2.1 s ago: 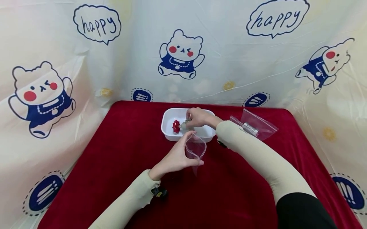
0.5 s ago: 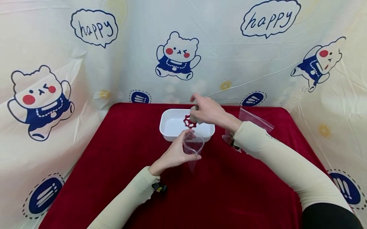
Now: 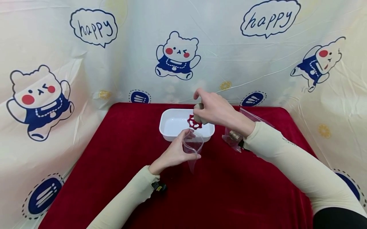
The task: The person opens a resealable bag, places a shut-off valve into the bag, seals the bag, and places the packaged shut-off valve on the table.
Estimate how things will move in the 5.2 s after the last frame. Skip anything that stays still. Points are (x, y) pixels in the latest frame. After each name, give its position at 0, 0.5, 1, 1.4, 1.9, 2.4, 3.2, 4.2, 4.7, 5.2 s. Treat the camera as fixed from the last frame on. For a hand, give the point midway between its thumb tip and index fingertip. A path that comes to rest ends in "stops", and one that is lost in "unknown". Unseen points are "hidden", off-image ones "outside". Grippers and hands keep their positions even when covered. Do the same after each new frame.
shut-off valve with red handwheel: (197, 117) (198, 124) (198, 133) (199, 133) (198, 138) (198, 142) (197, 143) (196, 147) (195, 149) (193, 151)
clear resealable bag: (193, 150) (193, 151) (194, 151) (194, 151) (195, 152) (196, 152) (195, 153) (195, 155) (195, 158) (194, 159)
right hand: (190, 105) (190, 111) (189, 121) (189, 123) (188, 125) (188, 131) (187, 136) (190, 140) (187, 142) (185, 142)

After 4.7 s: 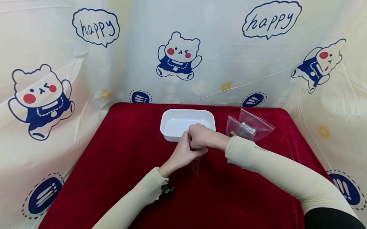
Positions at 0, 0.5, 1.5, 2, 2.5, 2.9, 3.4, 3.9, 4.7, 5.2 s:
clear resealable bag: (196, 158) (195, 159) (195, 155) (197, 149) (197, 149) (195, 149) (193, 149) stops
left hand: (196, 141) (196, 142) (184, 139) (181, 142) (182, 142) (180, 144) (176, 141) stops
right hand: (188, 142) (186, 142) (197, 151) (203, 140) (204, 140) (205, 141) (203, 141) (191, 136) (175, 141) (177, 141)

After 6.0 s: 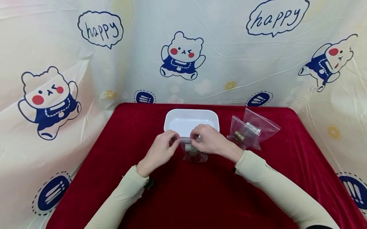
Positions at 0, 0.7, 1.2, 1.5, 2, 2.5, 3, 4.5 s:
left hand: (175, 141) (176, 141) (176, 140) (176, 140) (175, 141) (174, 141) (181, 141) (183, 146)
right hand: (186, 141) (190, 141) (192, 140) (194, 140) (196, 140) (199, 141) (199, 141) (195, 141)

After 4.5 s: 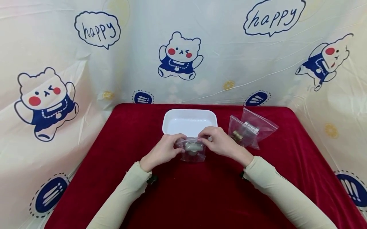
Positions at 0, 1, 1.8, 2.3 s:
shut-off valve with red handwheel: (194, 149) (189, 150) (195, 148) (214, 145)
clear resealable bag: (193, 149) (190, 151) (195, 150) (214, 147)
left hand: (182, 146) (178, 156) (178, 158) (174, 155)
right hand: (193, 141) (191, 142) (197, 142) (217, 138)

